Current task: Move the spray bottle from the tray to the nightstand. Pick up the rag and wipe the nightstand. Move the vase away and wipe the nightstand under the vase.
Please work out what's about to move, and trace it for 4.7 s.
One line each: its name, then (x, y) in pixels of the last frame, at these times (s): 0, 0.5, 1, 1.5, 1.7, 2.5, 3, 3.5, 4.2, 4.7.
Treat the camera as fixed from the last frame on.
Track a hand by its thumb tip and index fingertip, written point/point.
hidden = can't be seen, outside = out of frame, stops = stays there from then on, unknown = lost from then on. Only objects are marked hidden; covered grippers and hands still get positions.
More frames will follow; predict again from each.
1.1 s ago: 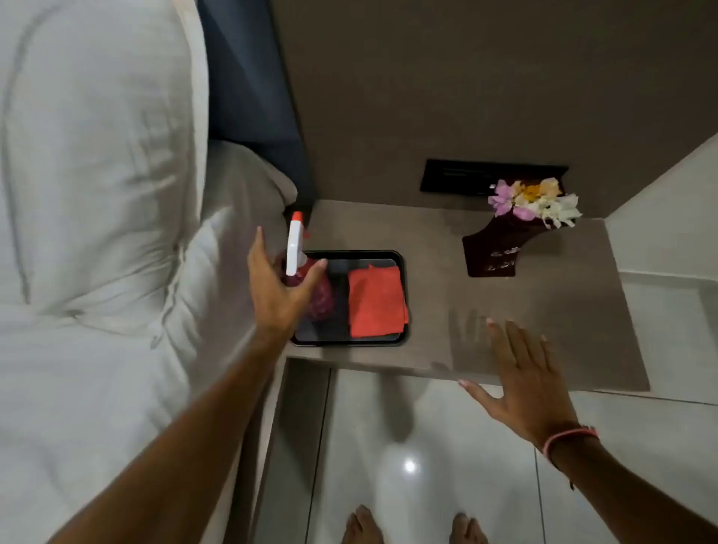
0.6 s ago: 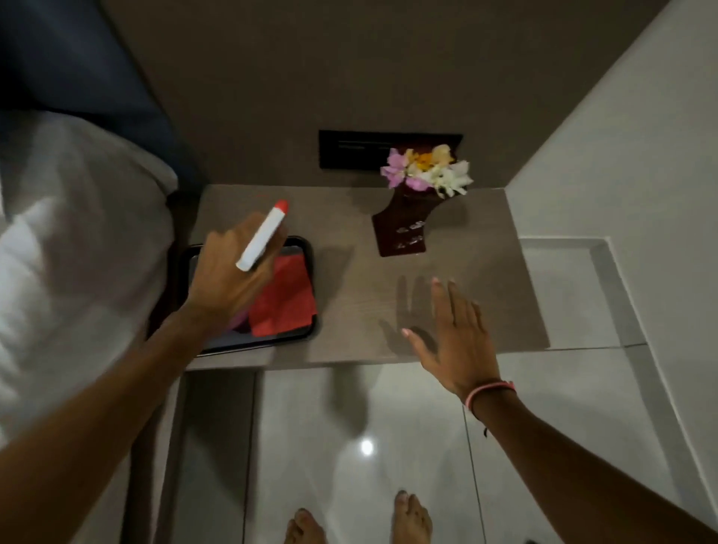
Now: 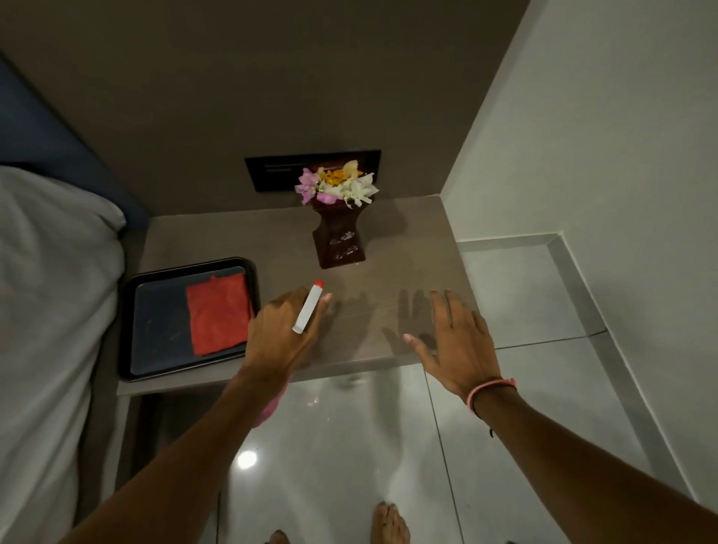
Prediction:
pink spray bottle: (287, 353) (204, 341) (98, 286) (111, 282) stops
red rag: (219, 313) (219, 313) (219, 313) (222, 314) (218, 314) (393, 303) (395, 261) (344, 262) (344, 236) (374, 278)
dark red vase with flowers: (338, 218) (338, 218) (338, 218) (338, 218) (338, 218) (338, 218) (340, 204) (336, 192) (340, 186) (340, 210)
left hand: (324, 293)/(313, 304) (225, 265)/(225, 285) (75, 236)/(93, 256) (119, 269)/(81, 238) (130, 310)/(71, 269) (345, 253)/(315, 205) (359, 186)/(360, 150) (358, 173)/(361, 139) (357, 173)/(363, 140) (354, 195)/(362, 159)
right hand: (408, 333)/(437, 292) (356, 341)/(382, 298) (231, 305)/(248, 270) (216, 306)/(230, 270) (214, 310)/(230, 295) (395, 295)/(395, 292) (391, 261)/(407, 250) (340, 281)/(326, 246) (339, 255)/(336, 217) (365, 303)/(376, 261)

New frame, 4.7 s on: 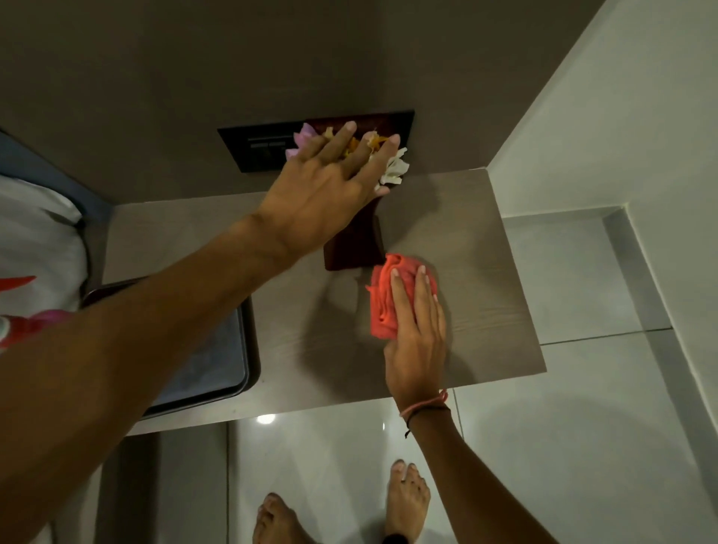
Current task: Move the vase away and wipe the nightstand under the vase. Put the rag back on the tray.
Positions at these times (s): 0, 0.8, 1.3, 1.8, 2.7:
red rag: (399, 295) (381, 306) (399, 343) (417, 344) (202, 343)
dark red vase with flowers: (355, 207) (362, 213) (368, 243) (409, 200) (371, 202)
left hand: (375, 190)/(388, 132) (382, 178)/(386, 135) (392, 240)/(409, 180) (441, 202)/(456, 143) (178, 359)/(171, 339)
right hand: (388, 326)/(404, 275) (371, 326)/(355, 283) (387, 381)/(396, 324) (395, 370)/(417, 328) (212, 321)/(215, 311)

